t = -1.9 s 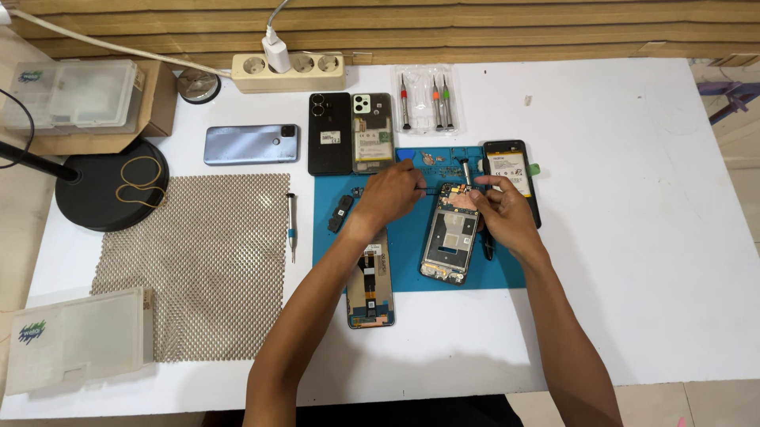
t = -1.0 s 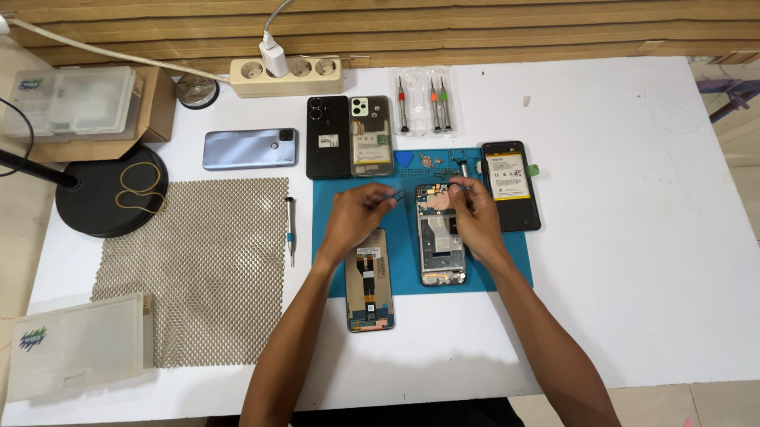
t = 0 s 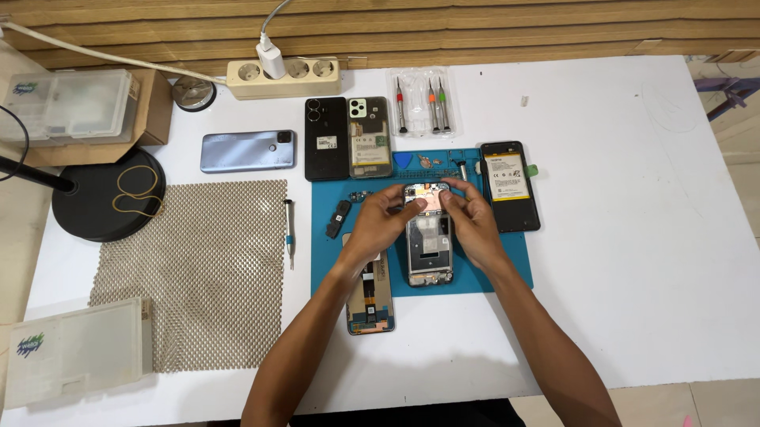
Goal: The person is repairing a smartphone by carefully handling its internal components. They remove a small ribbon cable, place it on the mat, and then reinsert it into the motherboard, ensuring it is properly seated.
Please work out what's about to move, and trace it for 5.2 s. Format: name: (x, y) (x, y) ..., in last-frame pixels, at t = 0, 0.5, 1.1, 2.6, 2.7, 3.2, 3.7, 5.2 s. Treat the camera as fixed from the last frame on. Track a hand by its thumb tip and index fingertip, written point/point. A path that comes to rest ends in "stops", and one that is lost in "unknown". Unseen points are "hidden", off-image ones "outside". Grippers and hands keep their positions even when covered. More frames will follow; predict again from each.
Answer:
open smartphone chassis with motherboard: (429, 235) (428, 231) (426, 222) (425, 229) (424, 228) (429, 232) (412, 230) (409, 233)
left hand: (424, 205)/(425, 195) (424, 202)/(422, 192) (417, 194)/(395, 161) (447, 229)/(439, 192) (445, 227)/(435, 193) (448, 235)/(442, 195) (403, 205)/(429, 185) (403, 205)/(431, 187)
right hand: (444, 195)/(439, 182) (440, 200)/(431, 202) (437, 204)/(430, 195) (460, 196)/(444, 204) (454, 202)/(445, 201) (468, 189)/(448, 205) (450, 199)/(451, 189) (444, 203)/(447, 193)

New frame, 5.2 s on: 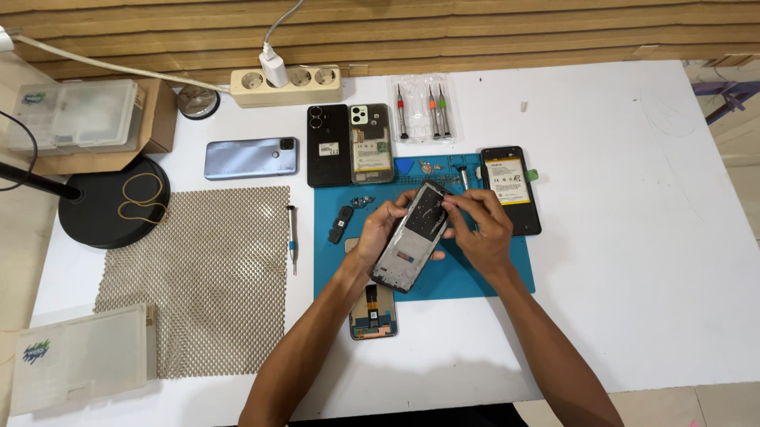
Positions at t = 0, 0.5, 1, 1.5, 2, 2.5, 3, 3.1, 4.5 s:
open smartphone chassis with motherboard: (411, 237) (407, 232) (407, 234) (412, 234) (416, 221) (416, 227) (413, 228) (413, 226) (447, 219)
phone display panel with flex cable: (372, 294) (372, 294) (372, 294) (372, 294) (372, 294) (372, 294) (372, 294) (372, 294) (379, 267)
left hand: (404, 209)/(433, 191) (396, 204)/(425, 183) (399, 207)/(434, 189) (408, 209)/(432, 200) (436, 237)/(438, 206) (423, 209)/(419, 198) (415, 204)/(420, 197) (411, 201)/(419, 197) (383, 252)/(382, 243)
right hand: (446, 207)/(449, 197) (471, 178)/(477, 177) (442, 201)/(436, 190) (442, 202)/(438, 196) (450, 205)/(445, 179) (441, 209)/(441, 206) (440, 215)/(438, 194) (442, 211)/(440, 194) (468, 189)/(473, 174)

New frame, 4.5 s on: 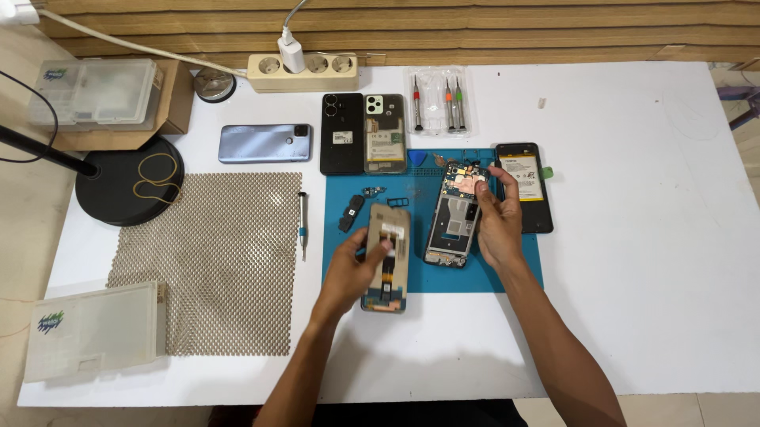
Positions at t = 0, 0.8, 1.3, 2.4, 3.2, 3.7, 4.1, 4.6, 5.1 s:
open smartphone chassis with motherboard: (456, 215) (483, 220) (467, 217) (469, 211) (460, 220) (460, 219) (458, 217) (425, 202) (424, 211)
phone display panel with flex cable: (386, 259) (410, 190) (438, 210) (431, 214) (454, 216) (455, 215) (456, 209) hidden hidden
left hand: (390, 244)/(390, 236) (394, 180)/(423, 176) (452, 215)/(443, 179) (449, 228)/(436, 191) (460, 231)/(454, 198) (459, 236)/(458, 202) (463, 240)/(461, 195) (407, 194)/(423, 181) (413, 198)/(425, 197)
right hand: (479, 185)/(485, 169) (488, 184)/(478, 179) (499, 180)/(465, 176) (499, 187)/(482, 173) (476, 201)/(470, 179) (477, 203)/(470, 180) (472, 205)/(470, 180) (455, 205)/(455, 179) (451, 205)/(453, 182)

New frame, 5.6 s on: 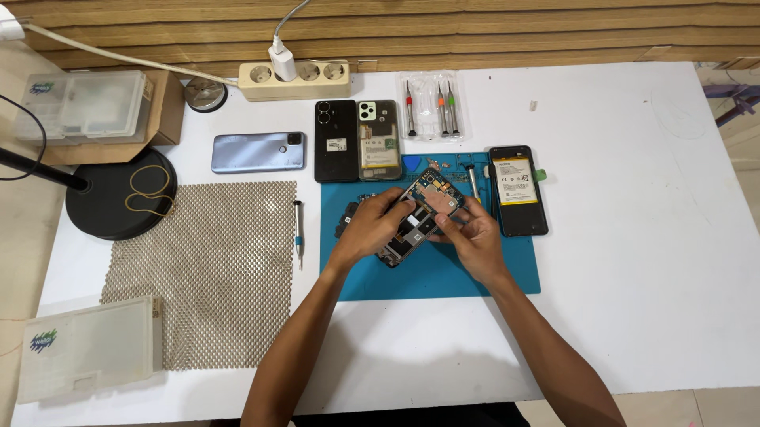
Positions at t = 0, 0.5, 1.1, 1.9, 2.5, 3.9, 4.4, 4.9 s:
open smartphone chassis with motherboard: (417, 218) (418, 219) (416, 220) (417, 220) (417, 221) (426, 167) stops
left hand: (410, 203)/(414, 205) (415, 205)/(410, 209) (412, 206)/(409, 211) (418, 212)/(415, 212) (421, 215)/(414, 208) (409, 194)/(412, 173) stops
right hand: (441, 216)/(440, 197) (437, 221)/(439, 203) (433, 224)/(436, 202) (438, 224)/(441, 201) (433, 225)/(437, 201) (438, 216)/(429, 206) (439, 222)/(427, 207) (436, 219)/(426, 212)

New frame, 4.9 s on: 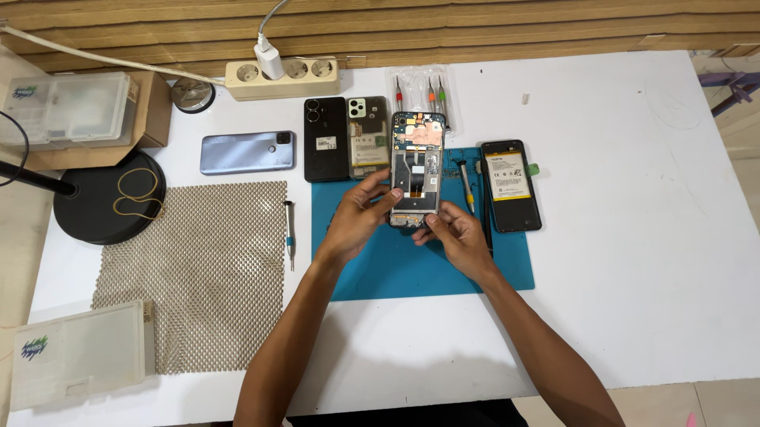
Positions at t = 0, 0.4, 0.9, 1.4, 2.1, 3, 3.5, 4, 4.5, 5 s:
open smartphone chassis with motherboard: (417, 171) (413, 184) (407, 235) (428, 206) (457, 180) (406, 242) (405, 238) (406, 234) stops
small blue circuit board: (359, 196) (359, 196) (359, 196) hidden hidden (363, 194) (361, 198) (355, 222) (353, 225) (345, 221)
left hand: (399, 192)/(402, 171) (387, 186)/(395, 169) (398, 220)/(406, 212) (366, 194)/(368, 183) (380, 192)/(376, 173) (356, 192)/(358, 177) (366, 201)/(361, 194) (358, 227)/(358, 207) (355, 231)/(354, 213) (346, 225)/(347, 209)
right hand: (428, 217)/(418, 210) (447, 209)/(449, 181) (420, 264)/(420, 207) (441, 241)/(452, 184) (460, 214)/(489, 166) (426, 275)/(426, 219) (424, 272)/(425, 215) (421, 264)/(422, 208) (381, 265)/(372, 238) (367, 249)/(368, 238)

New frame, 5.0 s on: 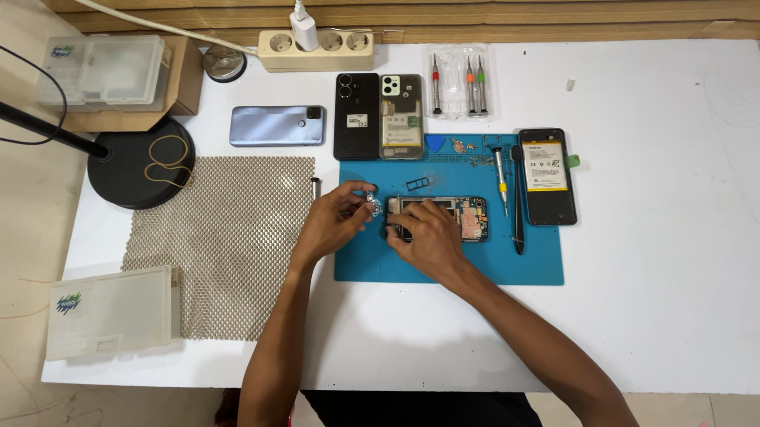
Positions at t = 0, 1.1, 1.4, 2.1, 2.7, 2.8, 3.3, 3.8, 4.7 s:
right hand: (391, 233)/(393, 222) (397, 252)/(401, 231) (394, 250)/(395, 224) (392, 237)/(396, 230) (390, 231)/(401, 224) (389, 232)/(399, 223) (394, 235)/(399, 224) (389, 229)/(396, 216) (393, 247)/(390, 223)

